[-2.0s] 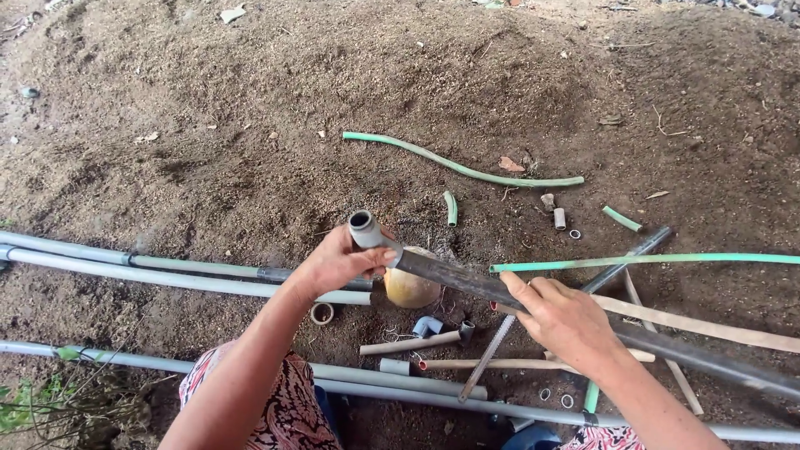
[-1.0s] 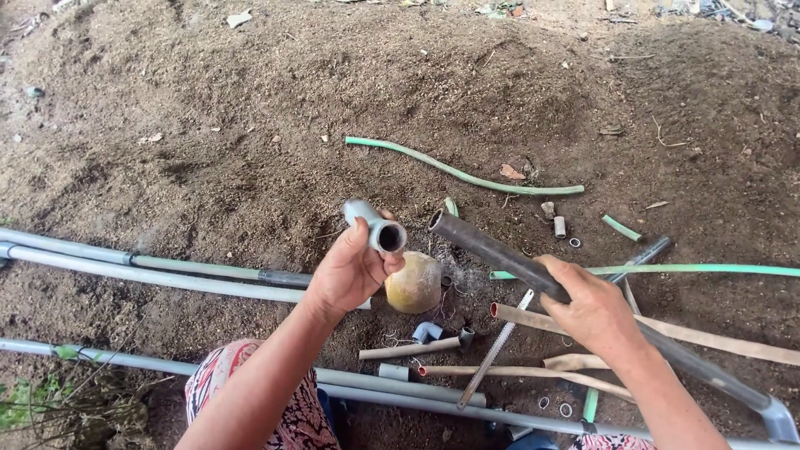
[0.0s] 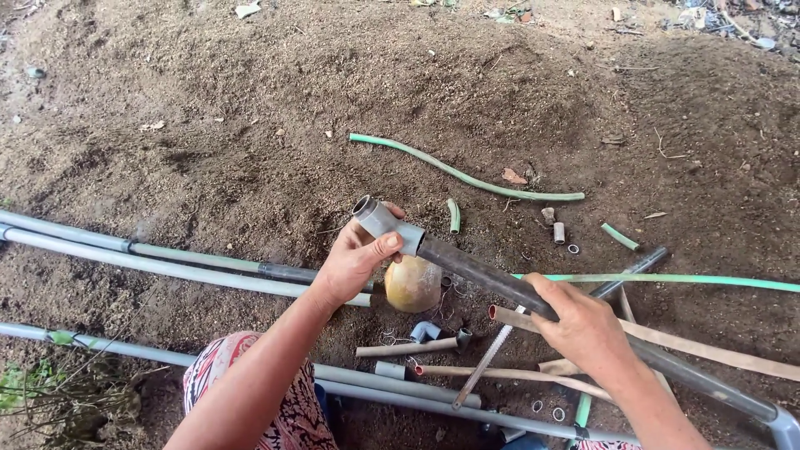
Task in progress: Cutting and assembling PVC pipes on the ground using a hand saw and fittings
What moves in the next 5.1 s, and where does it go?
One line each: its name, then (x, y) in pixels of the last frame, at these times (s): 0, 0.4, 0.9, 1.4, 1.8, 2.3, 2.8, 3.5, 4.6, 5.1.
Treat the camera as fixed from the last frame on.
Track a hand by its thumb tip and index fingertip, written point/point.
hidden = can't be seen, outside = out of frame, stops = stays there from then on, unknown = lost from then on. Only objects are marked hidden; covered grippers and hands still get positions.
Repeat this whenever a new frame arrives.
dark grey pipe with blue elbow end: (612, 335) (619, 337) (618, 338) (577, 309) (577, 307) (596, 313) (610, 312) (624, 287) (587, 273) (515, 222)
grey elbow fitting with threaded adapter: (388, 226) (388, 230) (392, 241) (402, 241) (415, 254) (383, 227) (398, 249) (401, 274) hidden (399, 348)
left hand: (399, 241)/(403, 216) (402, 252)/(405, 222) (410, 267)/(412, 236) (429, 258)/(417, 234) (442, 274)/(428, 246) (402, 245)/(390, 207) (402, 264)/(415, 231) (399, 291)/(407, 262) (441, 340)/(425, 326) (424, 309)/(403, 303)
right hand: (535, 310)/(522, 282) (534, 309)/(520, 278) (532, 309)/(523, 282) (518, 305)/(510, 276) (524, 306)/(516, 279) (535, 299)/(532, 281) (536, 297)/(534, 285) (559, 279)/(556, 254) (484, 297)/(491, 300) (630, 307)/(632, 292)

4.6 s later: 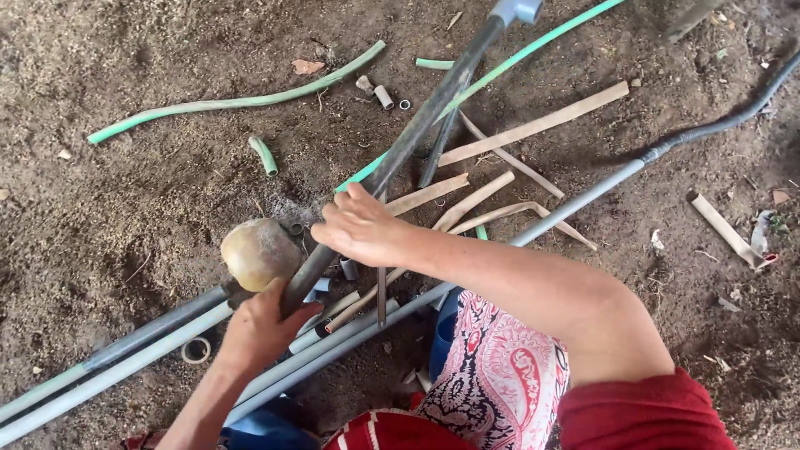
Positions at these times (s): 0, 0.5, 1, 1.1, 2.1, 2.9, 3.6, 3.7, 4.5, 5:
dark grey pipe with blue elbow end: (406, 144) (304, 141) (301, 138) (303, 138) (286, 170) (331, 138) (269, 106) (179, 116) outside (27, 161)
long bent tan flat hose: (469, 225) (469, 225) (468, 244) (470, 247) (445, 106) (465, 179) (368, 350) stops
short tan flat hose: (419, 198) (419, 198) (419, 198) (419, 198) (419, 198) (419, 198) (443, 205) (439, 208) (436, 214) (286, 165)
left hand: (314, 309)/(293, 305) (273, 296)/(248, 308) (267, 297)/(239, 307) (266, 297)/(237, 310) (291, 323)/(279, 306) (300, 318)/(280, 298) (273, 288)/(265, 282) (221, 274)/(239, 296) (159, 261)/(151, 257) (247, 258)/(224, 249)
right hand: (328, 238)/(337, 235) (463, 149)/(459, 131) (462, 255)/(448, 247) (461, 257)/(447, 247) (427, 128)/(424, 129) (460, 174)/(464, 178) (407, 199)/(422, 202) (403, 213)/(423, 212) (411, 217)/(414, 212) (287, 169)/(295, 164)

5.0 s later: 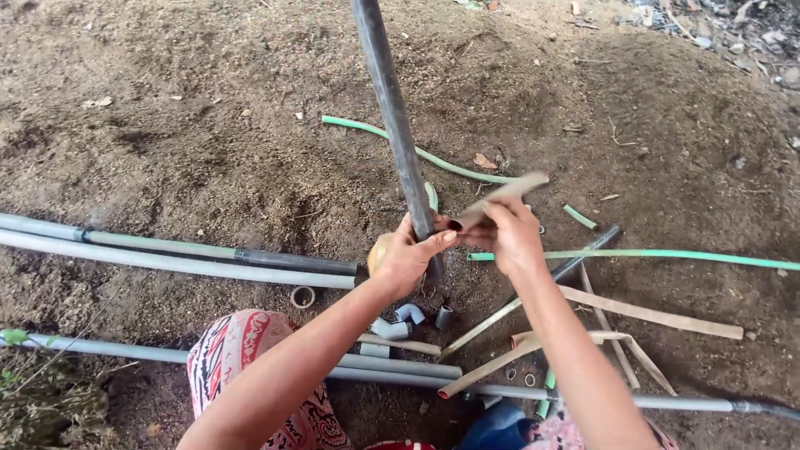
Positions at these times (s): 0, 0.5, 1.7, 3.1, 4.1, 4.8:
dark grey pipe with blue elbow end: (394, 112) (364, 110) (229, 142) (238, 158) (247, 138) (242, 198)
short tan flat hose: (500, 200) (502, 211) (563, 303) (574, 307) (572, 319) (544, 294)
left hand: (450, 236)/(431, 223) (448, 237)/(431, 228) (412, 201)/(400, 194) (417, 219)/(406, 210) (428, 229)/(419, 217) (405, 219)/(400, 212)
right hand: (488, 203)/(489, 204) (470, 216)/(471, 214) (469, 265)/(478, 244) (467, 267)/(477, 239) (466, 272)/(471, 249) (451, 247)/(455, 216)

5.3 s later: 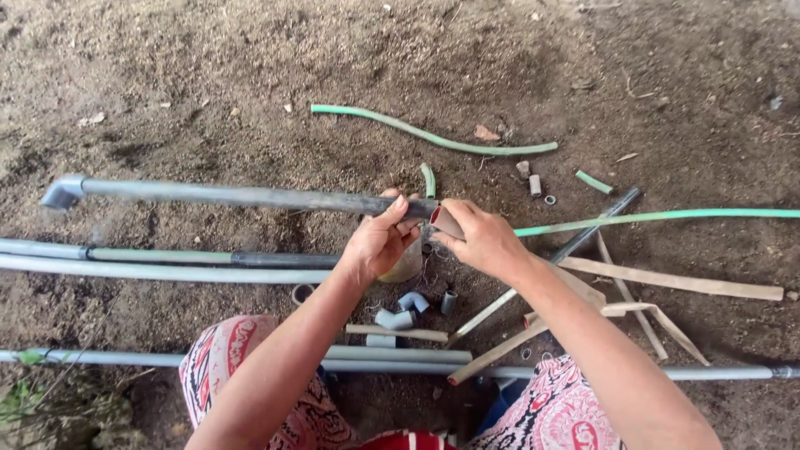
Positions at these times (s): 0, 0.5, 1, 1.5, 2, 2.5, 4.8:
dark grey pipe with blue elbow end: (244, 196) (239, 182) (317, 189) (319, 200) (319, 203) (321, 204) (369, 168)
short tan flat hose: (531, 262) (511, 251) (516, 252) (461, 217) (563, 267) (551, 271) hidden
left hand: (399, 198)/(394, 193) (404, 202)/(397, 197) (410, 235)/(400, 221) (414, 242)/(416, 216) (418, 241)/(419, 219) (419, 241)/(422, 219) (399, 132)/(402, 95)
right hand: (439, 232)/(440, 199) (428, 225)/(429, 200) (437, 225)/(438, 213) (449, 225)/(456, 203) (456, 236)/(454, 224) (447, 234)/(448, 227) unknown

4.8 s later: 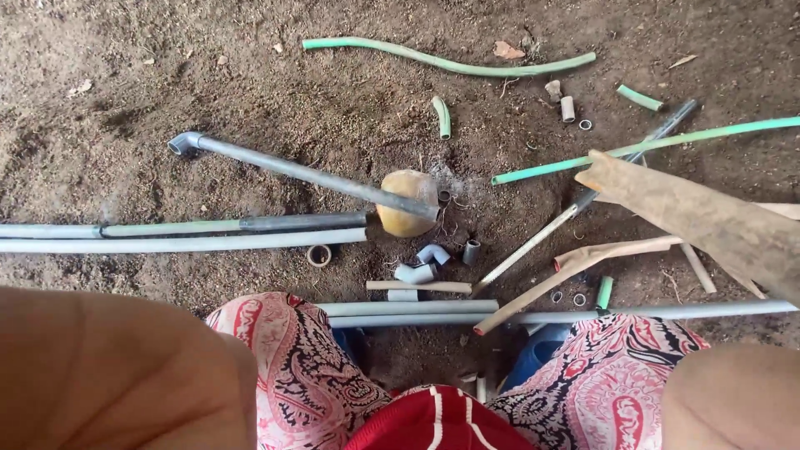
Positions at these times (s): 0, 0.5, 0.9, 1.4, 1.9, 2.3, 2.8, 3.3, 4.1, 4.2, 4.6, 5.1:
dark grey pipe with blue elbow end: (306, 175) (306, 175) (306, 175) (297, 184) (289, 222) (283, 233) (256, 248) (253, 239) (271, 208) (269, 203) (253, 175) (278, 191)
short tan flat hose: hidden hidden hidden (601, 232) (585, 234) (593, 224) (622, 227) (621, 217) (589, 217) (593, 216) (588, 226) (589, 237)
left hand: (347, 104)/(334, 54) (380, 114)/(357, 55) (427, 209)/(425, 161) (409, 225)/(407, 202) (428, 227)/(418, 206) (436, 230)/(427, 209) (438, 233)/(432, 208) (428, 222)/(418, 211) (422, 215)/(417, 200) (421, 215)/(415, 202) (412, 209)/(413, 202) (416, 210)/(414, 197)

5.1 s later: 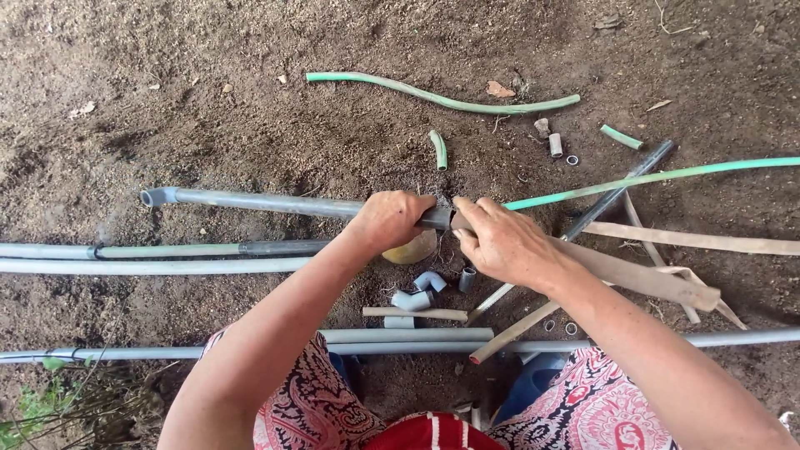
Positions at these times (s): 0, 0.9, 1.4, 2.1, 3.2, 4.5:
dark grey pipe with blue elbow end: (298, 205) (292, 186) (268, 179) (256, 228) (267, 233) (249, 234)
short tan flat hose: (588, 261) (621, 288) (609, 299) (600, 262) (560, 264) (560, 264)
short thin beige tube: (415, 312) (415, 312) (415, 312) (415, 312) (410, 308) (408, 270)
hacksaw blade: (504, 289) (504, 289) (504, 289) (504, 289) (504, 289) (530, 278)
left hand: (419, 228)/(417, 216) (417, 234)/(425, 221) (421, 237)/(420, 229) (401, 230)/(395, 208) (399, 238)/(394, 213) (380, 242)/(381, 210)
right hand: (463, 228)/(456, 198) (465, 243)/(459, 246) (456, 254)/(452, 250) (516, 272)/(510, 264) (456, 308)/(457, 303) (491, 284)/(488, 289)

